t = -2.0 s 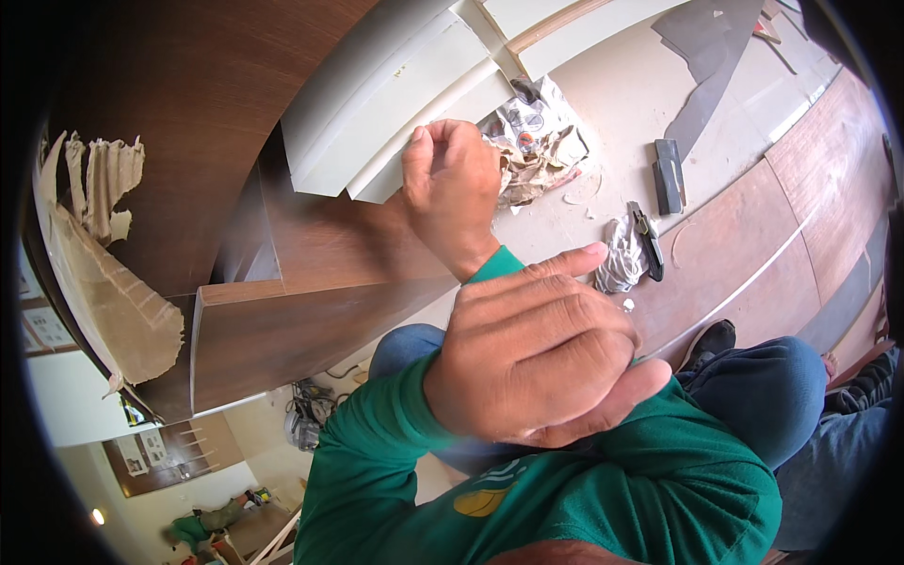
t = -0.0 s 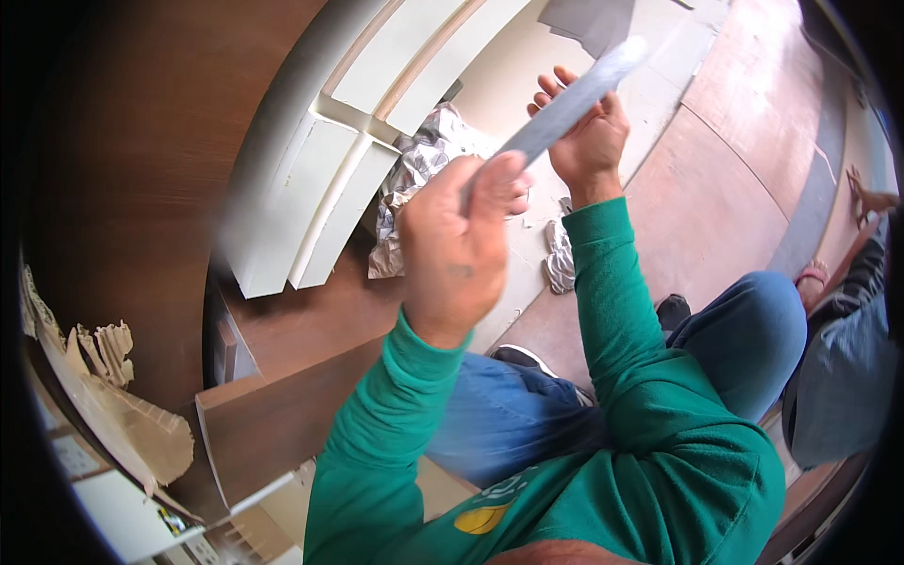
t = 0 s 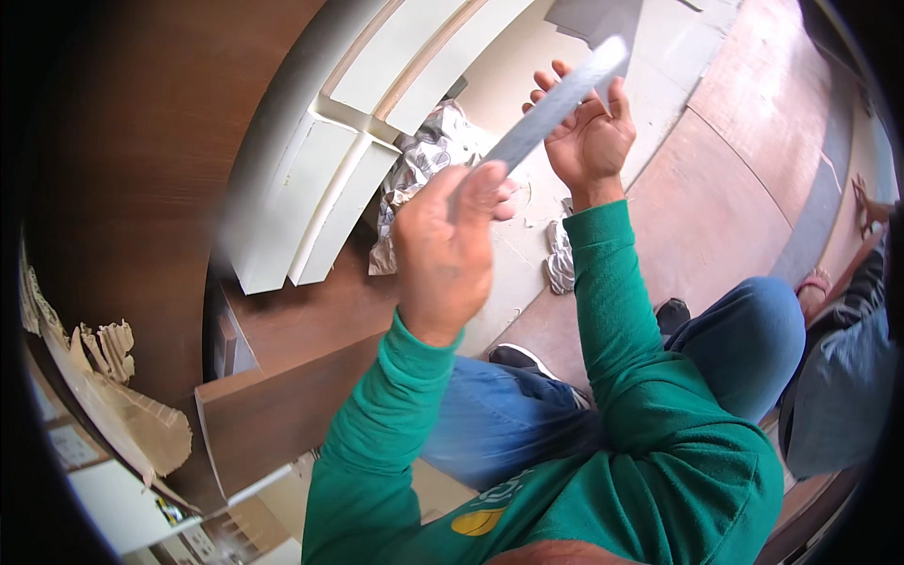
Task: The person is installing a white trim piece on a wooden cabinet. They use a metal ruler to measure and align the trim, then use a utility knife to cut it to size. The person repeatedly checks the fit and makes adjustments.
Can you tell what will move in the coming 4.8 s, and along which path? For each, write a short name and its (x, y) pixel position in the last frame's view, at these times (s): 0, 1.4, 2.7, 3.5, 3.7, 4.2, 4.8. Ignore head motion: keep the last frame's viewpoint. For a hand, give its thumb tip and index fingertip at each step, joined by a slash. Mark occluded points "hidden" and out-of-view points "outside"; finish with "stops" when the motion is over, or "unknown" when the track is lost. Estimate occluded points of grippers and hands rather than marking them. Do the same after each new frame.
metal ruler: (542, 119) (541, 274) (560, 277) stops
black and yellow utility knife: hidden (575, 211) (542, 159) (447, 71) (449, 98) (441, 102) (426, 120)
left hand: (502, 166)/(500, 186) (543, 309)/(542, 308) (355, 159)/(340, 152) (370, 154)/(352, 151) (366, 152)/(352, 148) (356, 170)/(341, 166) (349, 178)/(334, 176)
right hand: (600, 78)/(560, 69) (573, 214)/(582, 209) (521, 157)/(513, 155) (457, 100)/(450, 74) (448, 121)/(443, 99) (436, 121)/(444, 102) (426, 134)/(438, 109)

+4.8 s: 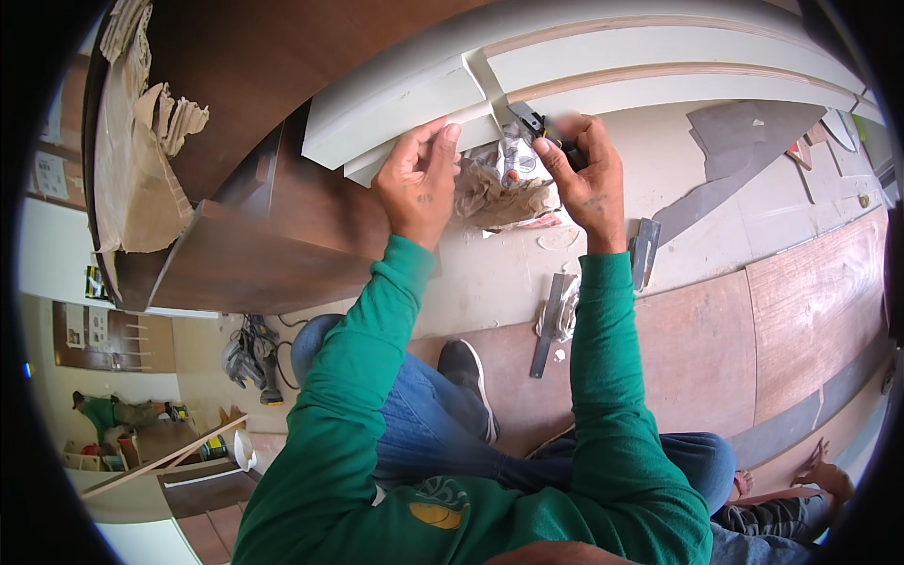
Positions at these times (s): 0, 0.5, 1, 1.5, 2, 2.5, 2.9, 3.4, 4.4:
black and yellow utility knife: (548, 136) (539, 144) (551, 147) (547, 149) (566, 205) (603, 225) (544, 135) (521, 167) (511, 167)
left hand: (453, 130)/(441, 119) (451, 127)/(450, 120) (450, 113)/(415, 73) (467, 130)/(424, 67) (453, 119)/(427, 68) (464, 124)/(426, 60) (450, 132)/(426, 63) (415, 121)/(412, 69) (441, 266)/(448, 256)
right hand: (535, 142)/(557, 131) (532, 144)/(552, 132) (545, 144)/(565, 135) (538, 144)/(557, 137) (550, 187)/(557, 175) (598, 201)/(601, 205) (531, 133)/(542, 123) (535, 142)/(545, 140) (564, 283)/(568, 284)

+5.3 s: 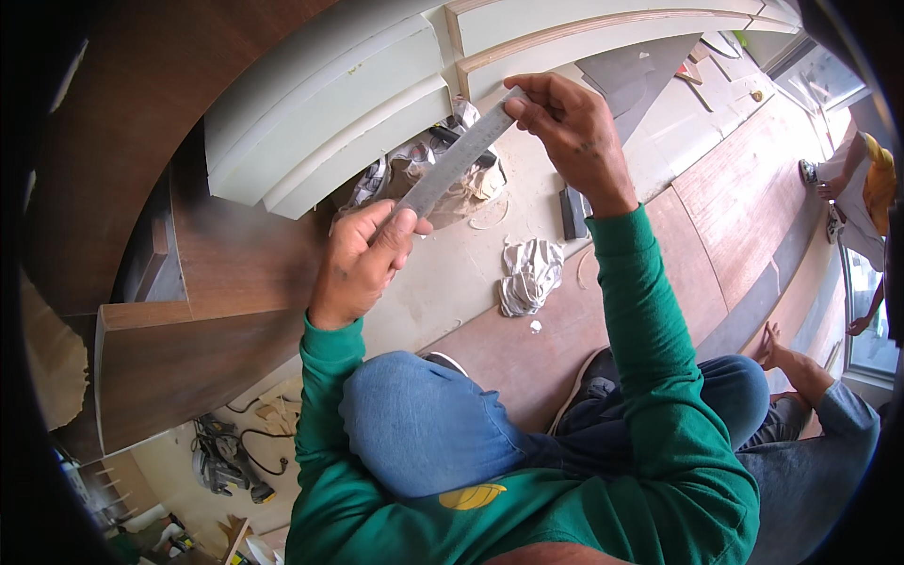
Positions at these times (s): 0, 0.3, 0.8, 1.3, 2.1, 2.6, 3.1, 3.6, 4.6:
metal ruler: (452, 161) (423, 163) (360, 147) (364, 130) (346, 145) (359, 129) (335, 126) (351, 110) (356, 108)
left hand: (416, 213)/(421, 237) (388, 213)/(379, 217) (330, 217)/(333, 201) (327, 195)/(349, 170) (326, 199)/(301, 207) (351, 179)/(369, 171) (363, 146)/(374, 146) (365, 147)/(369, 144) (351, 150)/(365, 162)
right hand: (507, 105)/(511, 91) (489, 125)/(511, 88) (413, 78)/(431, 40) (408, 74)/(432, 32) (412, 83)/(429, 62) (385, 67)/(374, 45) (375, 65)/(335, 43) (403, 54)/(368, 39) (380, 70)/(361, 59)

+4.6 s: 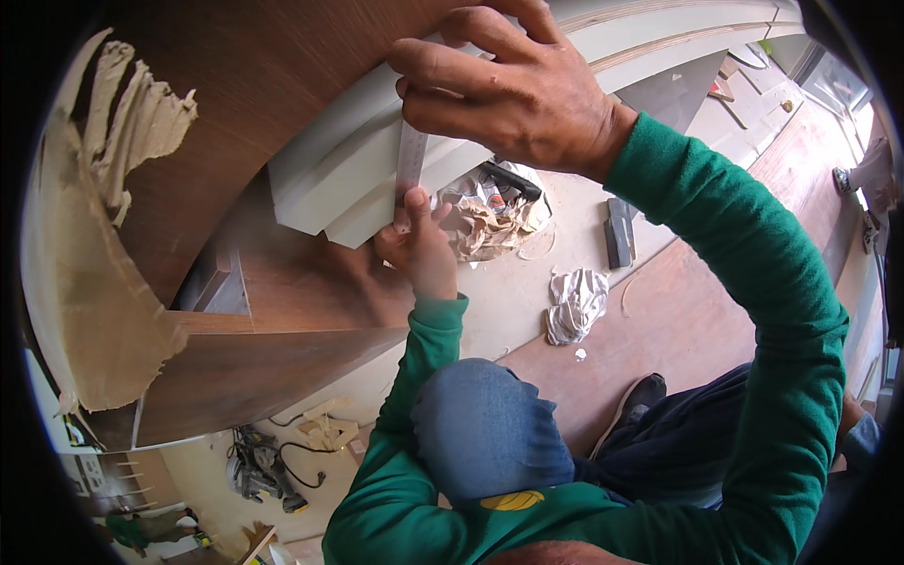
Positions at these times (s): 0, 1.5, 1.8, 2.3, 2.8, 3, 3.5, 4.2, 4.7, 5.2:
metal ruler: (411, 153) (429, 149) (440, 146) (409, 157) (432, 150) (441, 148) (428, 148) (455, 143) (441, 148) (452, 140)
left hand: (406, 186)/(418, 196) (408, 188)/(415, 193) (418, 187)/(409, 190) (401, 211)/(397, 208) (417, 192)/(398, 186) (423, 189)/(395, 182) (415, 197)/(397, 190) (434, 183)/(398, 179) (420, 198)/(407, 194) (427, 183)/(403, 180)
right hand: (429, 116)/(413, 107) (471, 110)/(451, 99) (485, 115)/(466, 100) (447, 119)/(439, 106) (465, 109)/(461, 92) (481, 100)/(482, 74) (458, 103)/(450, 87) (495, 95)/(490, 73) (472, 104)/(473, 79) (486, 97)/(484, 66)

